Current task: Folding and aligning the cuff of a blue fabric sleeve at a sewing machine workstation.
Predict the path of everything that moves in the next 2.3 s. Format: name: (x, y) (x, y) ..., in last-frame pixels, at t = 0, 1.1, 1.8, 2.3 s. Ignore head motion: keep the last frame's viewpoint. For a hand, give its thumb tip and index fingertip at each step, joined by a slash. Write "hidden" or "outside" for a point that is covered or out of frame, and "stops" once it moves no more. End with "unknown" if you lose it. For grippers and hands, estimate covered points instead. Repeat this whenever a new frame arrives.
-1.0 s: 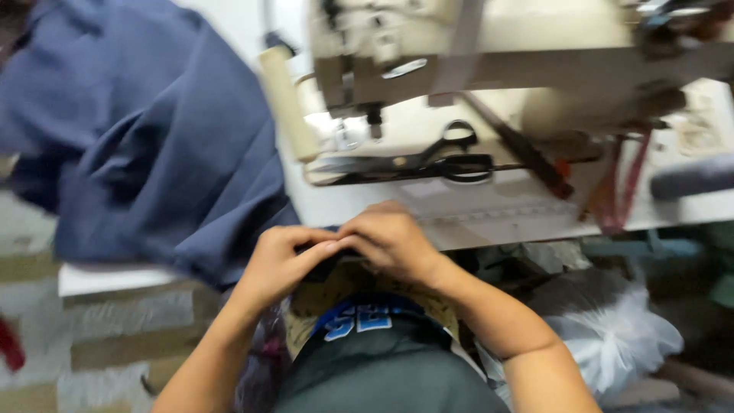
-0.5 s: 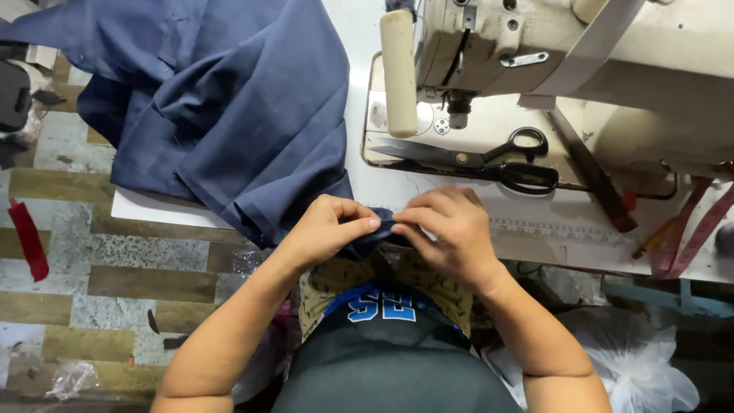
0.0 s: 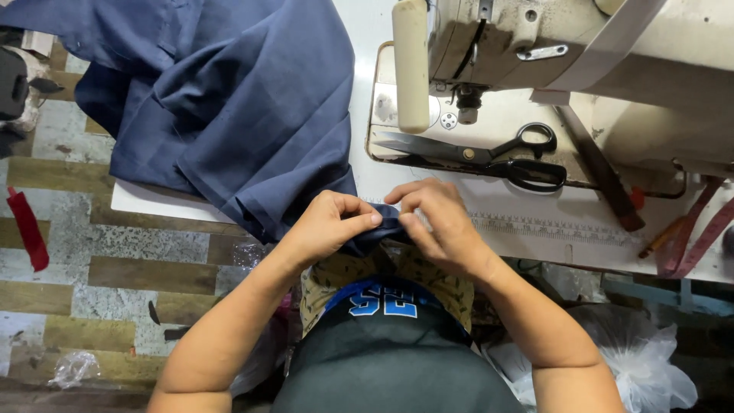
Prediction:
left hand: (380, 221)/(380, 222) (374, 224)/(379, 223) (354, 220)/(359, 219) (361, 212)/(373, 219)
right hand: (403, 212)/(401, 217) (393, 217)/(387, 219) (393, 230)/(403, 189) (418, 212)/(413, 226)

